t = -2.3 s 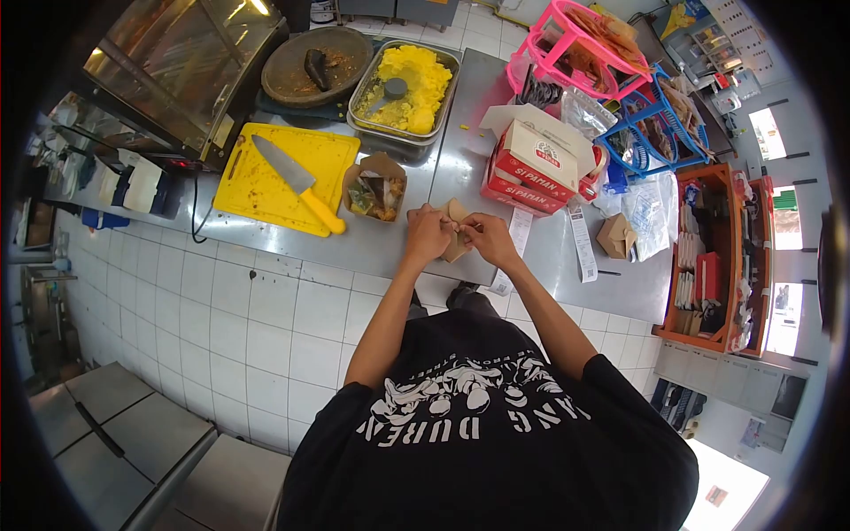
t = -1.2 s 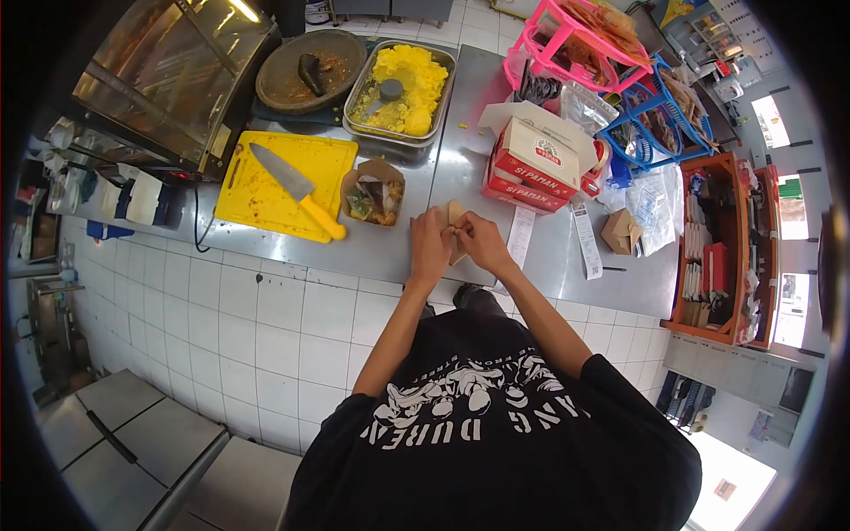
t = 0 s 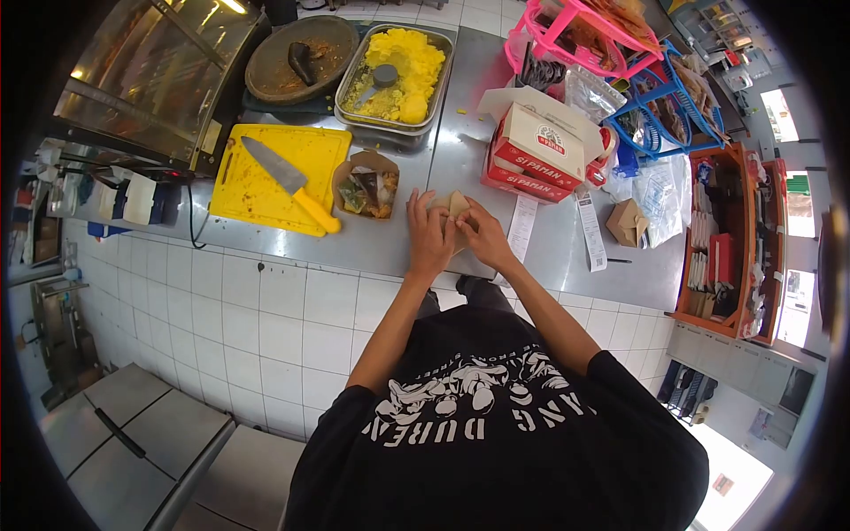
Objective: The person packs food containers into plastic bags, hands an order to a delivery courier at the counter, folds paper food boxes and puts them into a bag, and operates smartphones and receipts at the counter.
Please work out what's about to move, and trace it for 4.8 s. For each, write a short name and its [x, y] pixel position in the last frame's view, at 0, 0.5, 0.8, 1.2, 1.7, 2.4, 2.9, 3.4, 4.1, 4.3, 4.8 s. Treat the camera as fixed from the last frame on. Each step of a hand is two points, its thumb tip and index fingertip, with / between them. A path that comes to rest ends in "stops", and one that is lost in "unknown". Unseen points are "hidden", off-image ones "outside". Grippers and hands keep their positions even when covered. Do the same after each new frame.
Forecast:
brown paper food box: [453, 223] [453, 222] [445, 223] [472, 207] stops
brown paper food box: [365, 186] [365, 186] [365, 186] [365, 186] [370, 179] [372, 201] [378, 210] [379, 210] [380, 210] [380, 210] [371, 199]
left hand: [451, 218]/[445, 215] [449, 217]/[445, 215] [429, 230]/[412, 223] [357, 206]/[329, 203] [371, 184]/[364, 187] [375, 209]/[362, 196] [368, 213]/[364, 209] [369, 213]/[366, 208] [373, 212]/[367, 212] stops
right hand: [459, 224]/[462, 221] [462, 227]/[467, 225] [449, 243]/[455, 209] [420, 201]/[417, 179] [390, 193]/[385, 176] [383, 206]/[375, 197] [379, 204]/[382, 210] [379, 206]/[381, 210] [371, 198]/[375, 205] [373, 197]/[376, 203] [390, 221]/[384, 203]

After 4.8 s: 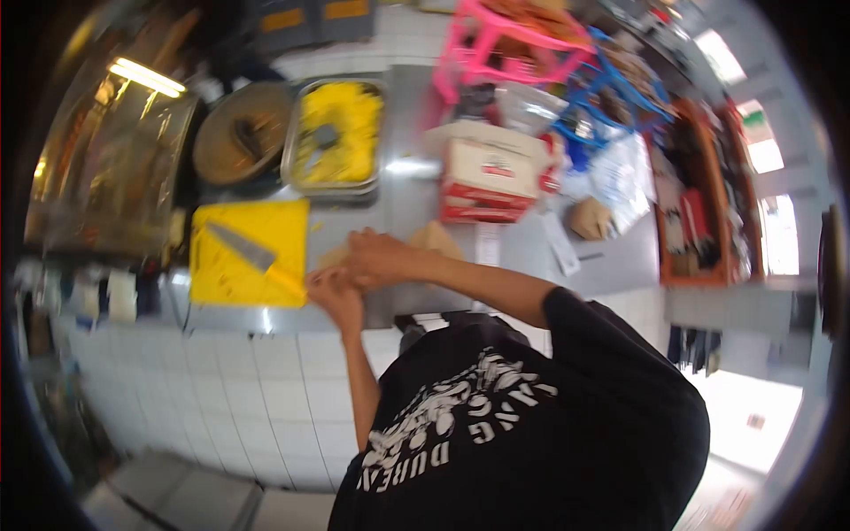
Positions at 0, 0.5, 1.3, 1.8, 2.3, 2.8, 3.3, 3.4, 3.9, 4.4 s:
brown paper food box: [339, 263] [422, 288] [531, 231] stops
clear plastic bag: hidden hidden [624, 192] [635, 188] [646, 190] [645, 187] [633, 194] [632, 195] [628, 197] [687, 255]
left hand: [344, 271]/[337, 272] [378, 284]/[369, 274] [648, 220]/[649, 208] [649, 189]/[637, 178] [641, 169]/[633, 175] [659, 210]/[655, 201] [632, 184]/[625, 188] [628, 189]/[620, 193] [624, 180]/[620, 182] [686, 239]/[680, 228]
right hand: [360, 283]/[351, 267] [445, 316]/[435, 249] [633, 187]/[631, 183] [643, 183]/[638, 178] [665, 179]/[663, 174] [649, 180]/[648, 180] [654, 175]/[646, 190] [660, 177]/[650, 192] [641, 210]/[632, 198] [699, 233]/[688, 239]

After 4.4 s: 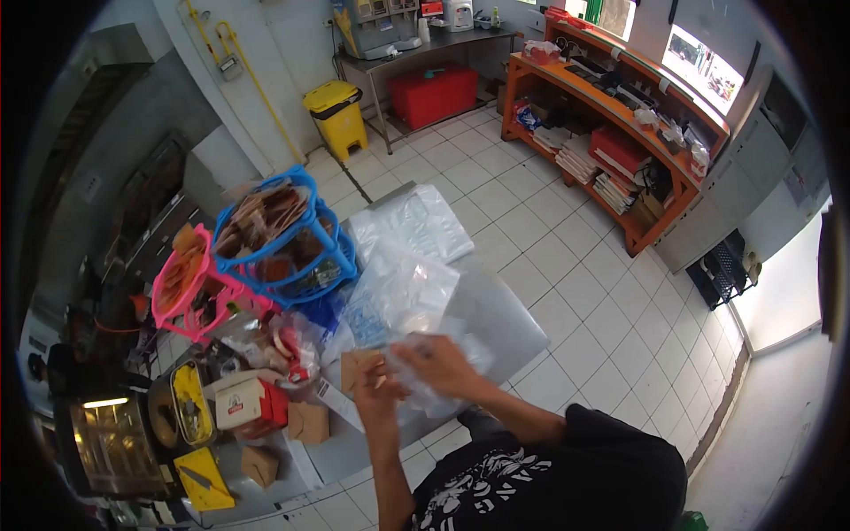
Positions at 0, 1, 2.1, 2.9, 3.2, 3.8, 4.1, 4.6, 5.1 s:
brown paper food box: [308, 422] [308, 422] [308, 422] [308, 422] [308, 422] [308, 422] [303, 424] [315, 469] [352, 448]
brown paper food box: [360, 370] [360, 370] [360, 370] [362, 369] [346, 398] [389, 450] [399, 427] stops
clear plastic bag: [432, 372] outside [409, 524] [375, 453] [370, 452] [328, 479] [327, 480] [325, 466] [318, 467]
left hand: [374, 377]/[364, 366] outside outside/[354, 525] [324, 472]/[324, 471] [323, 469]/[327, 468] [304, 504]/[304, 499] [297, 489]/[304, 490] [279, 473]/[287, 469] [295, 487]/[295, 480]
right hand: [396, 348]/[410, 354] outside [451, 455]/[437, 448] [366, 385]/[343, 358] [337, 426]/[305, 386] [372, 468]/[351, 455] [303, 439]/[283, 410] [322, 488]/[295, 455] [346, 466]/[321, 443]

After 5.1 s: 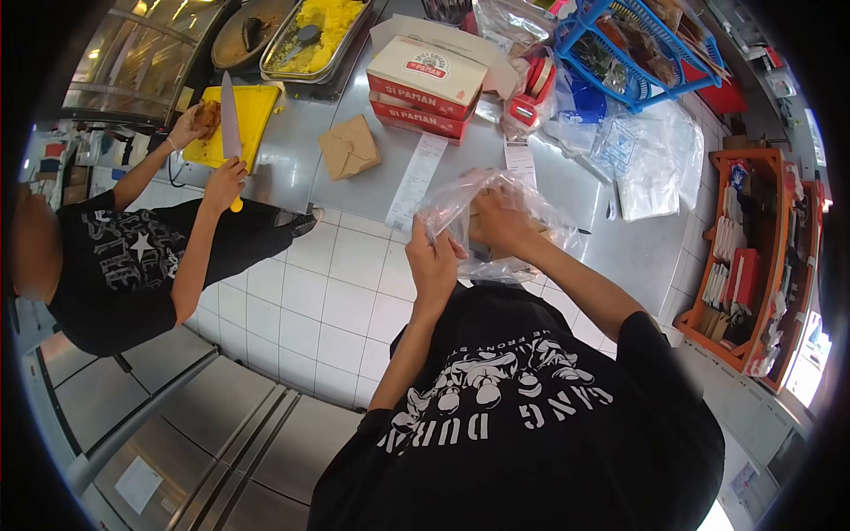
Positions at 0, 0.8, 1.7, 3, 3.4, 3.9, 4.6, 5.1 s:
brown paper food box: [349, 147] [349, 147] [481, 188] [512, 227] stops
brown paper food box: [486, 223] [505, 223] hidden [465, 215] stops
clear plastic bag: [494, 226] [507, 226] [499, 234] [495, 229] [509, 244] [520, 234] [513, 232] [513, 232]
clear plastic glove: hidden hidden hidden hidden hidden hidden [598, 139] [610, 153]
left hand: [440, 224]/[445, 214] [432, 206]/[436, 201] [427, 170]/[446, 170] [429, 173]/[453, 168] [428, 227]/[441, 223] [441, 240]/[438, 203] [621, 163]/[611, 164] [609, 148]/[593, 148]
right hand: [474, 238]/[473, 192] [505, 246]/[510, 210] [479, 215]/[465, 132] [598, 208]/[593, 206] [640, 256]/[633, 245] [626, 160]/[634, 159] [615, 140]/[618, 141] [648, 164]/[642, 156]

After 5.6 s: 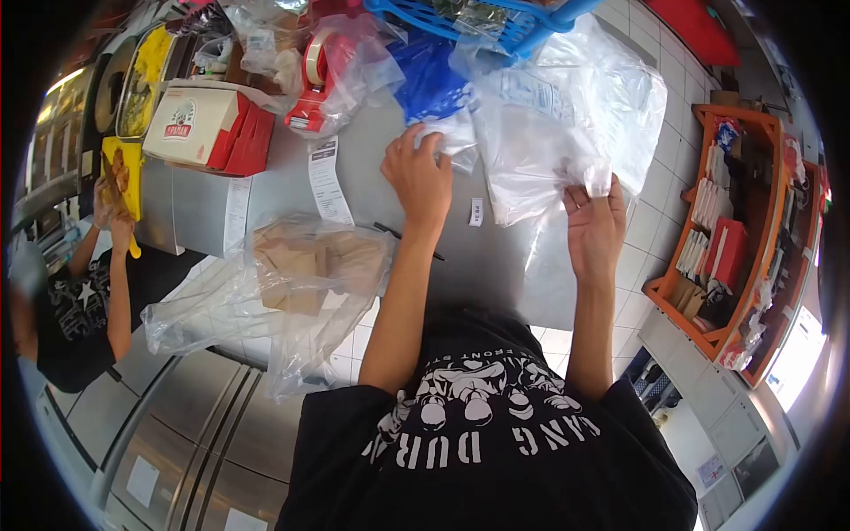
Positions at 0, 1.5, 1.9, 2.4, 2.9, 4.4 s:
clear plastic bag: [286, 289] [286, 289] [286, 289] [286, 289] [286, 289] [268, 276]
clear plastic glove: [449, 138] [432, 244] [435, 279] [411, 305] [253, 456] hidden
white paper receipt: [327, 181] [327, 181] [327, 181] [327, 181] [327, 181] [286, 112]
left hand: [449, 157]/[437, 134] [475, 272]/[433, 228] [482, 307]/[421, 241] [411, 352]/[361, 289] [167, 412]/[118, 393] [158, 312]/[166, 313]
right hand: [595, 179]/[590, 158] [463, 148]/[468, 146] [468, 273]/[468, 266] [465, 282]/[463, 269] [291, 469]/[244, 411] [148, 213]/[156, 167]

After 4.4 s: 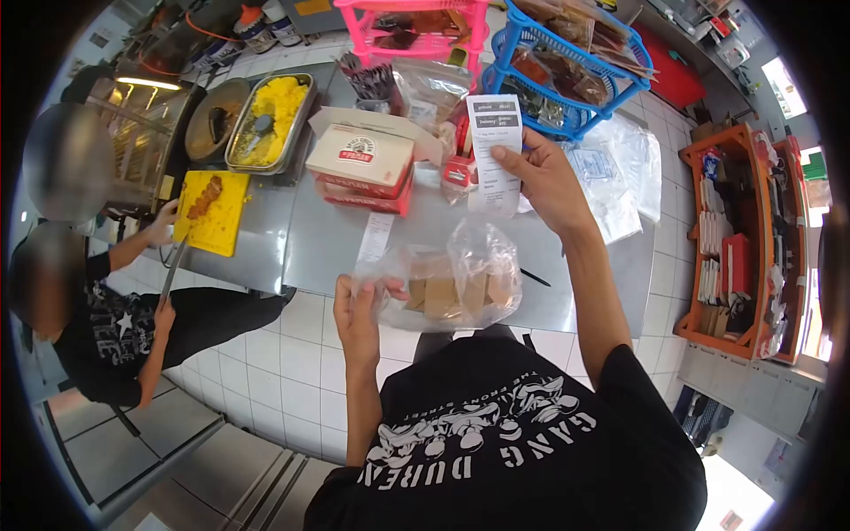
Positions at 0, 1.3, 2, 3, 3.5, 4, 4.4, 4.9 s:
clear plastic bag: [449, 279] [499, 284] [453, 276] [458, 283] [454, 237] [492, 280] [459, 259] [455, 259]
white paper receipt: [494, 153] [461, 274] [461, 274] [428, 241] [408, 221] hidden hidden hidden
left hand: [366, 278]/[371, 283] [484, 288]/[461, 281] [490, 305]/[481, 289] [476, 260]/[467, 270] [481, 162]/[472, 157] [497, 267]/[483, 261] [453, 247]/[446, 243] [448, 246]/[447, 239]
right hand: [496, 151]/[484, 136] [578, 285]/[573, 277] [503, 267]/[499, 262] [455, 372]/[429, 348] [540, 231]/[513, 188] [536, 232]/[531, 250] [381, 97]/[383, 95] [374, 105]/[375, 106]

